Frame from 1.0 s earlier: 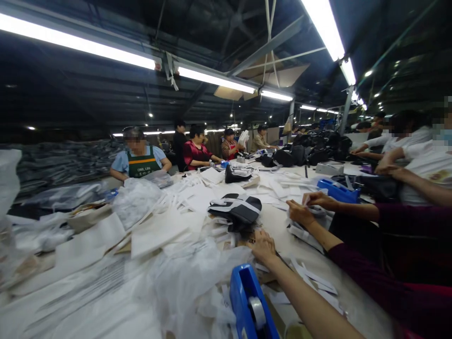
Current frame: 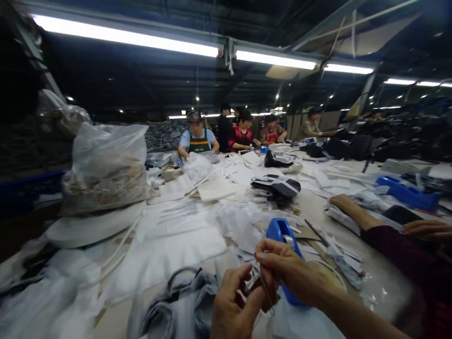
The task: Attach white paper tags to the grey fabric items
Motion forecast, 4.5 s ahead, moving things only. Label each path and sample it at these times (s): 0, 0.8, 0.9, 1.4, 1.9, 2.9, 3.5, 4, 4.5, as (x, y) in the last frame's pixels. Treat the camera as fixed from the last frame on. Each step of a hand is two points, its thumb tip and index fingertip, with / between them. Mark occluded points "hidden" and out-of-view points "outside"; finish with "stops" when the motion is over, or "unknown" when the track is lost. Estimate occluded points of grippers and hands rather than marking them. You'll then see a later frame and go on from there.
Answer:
paper hang tag with string: (268, 298) (242, 317) (245, 305) (237, 328) (242, 320) (249, 307) hidden hidden hidden
grey and black fabric backpack: (182, 307) (182, 307) (182, 307) (182, 307) (182, 307) (182, 307) (191, 296) (195, 295) (190, 297)
right hand: (257, 254)/(260, 261) (241, 296)/(243, 294) (248, 296)/(246, 289) outside/(223, 320) outside/(223, 312) (223, 273)/(230, 286) (196, 270)/(196, 273) (202, 259)/(203, 265) (201, 261)/(201, 266)

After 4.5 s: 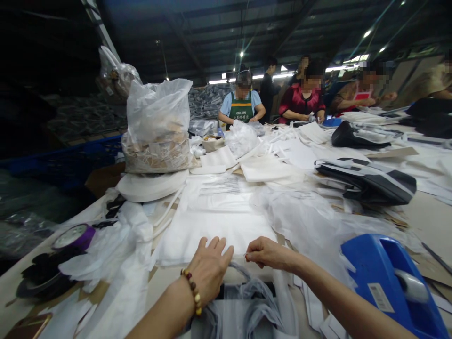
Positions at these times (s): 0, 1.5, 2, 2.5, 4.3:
paper hang tag with string: hidden (261, 281) (258, 316) (244, 320) (241, 334)
left hand: (217, 271)/(229, 258) (247, 280)/(245, 288) (241, 328)/(242, 330) outside/(261, 311) (221, 313)/(235, 301)
right hand: (248, 259)/(249, 265) (251, 285)/(242, 268) (252, 306)/(250, 280) (243, 297)/(239, 275) (251, 308)/(242, 329)

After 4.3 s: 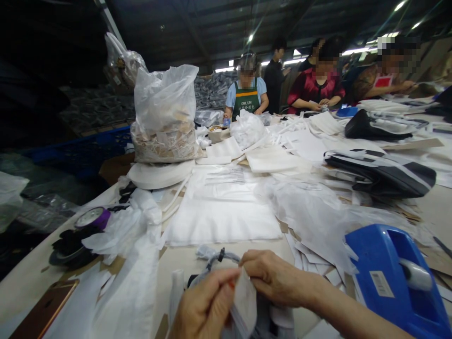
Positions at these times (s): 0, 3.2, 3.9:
clear plastic bag with warning print: hidden (346, 233) (392, 270)
left hand: (226, 284)/(239, 276) (355, 302)/(365, 292) (416, 277)/(382, 259)
right hand: (253, 283)/(245, 301) (347, 229)/(346, 234) (405, 278)/(401, 279)

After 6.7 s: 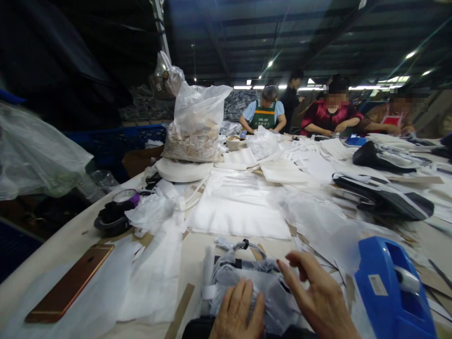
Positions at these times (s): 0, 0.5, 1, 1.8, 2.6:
clear plastic bag with warning print: (251, 294) (250, 290) (250, 287) (249, 290) (239, 306)
white wrapped charm on black strap: (224, 244) (221, 240) (239, 236) (240, 208) hidden
right hand: (278, 263)/(283, 263) (230, 240)/(237, 243) (242, 233)/(244, 241) (237, 218)/(236, 219) (264, 306)/(240, 303)

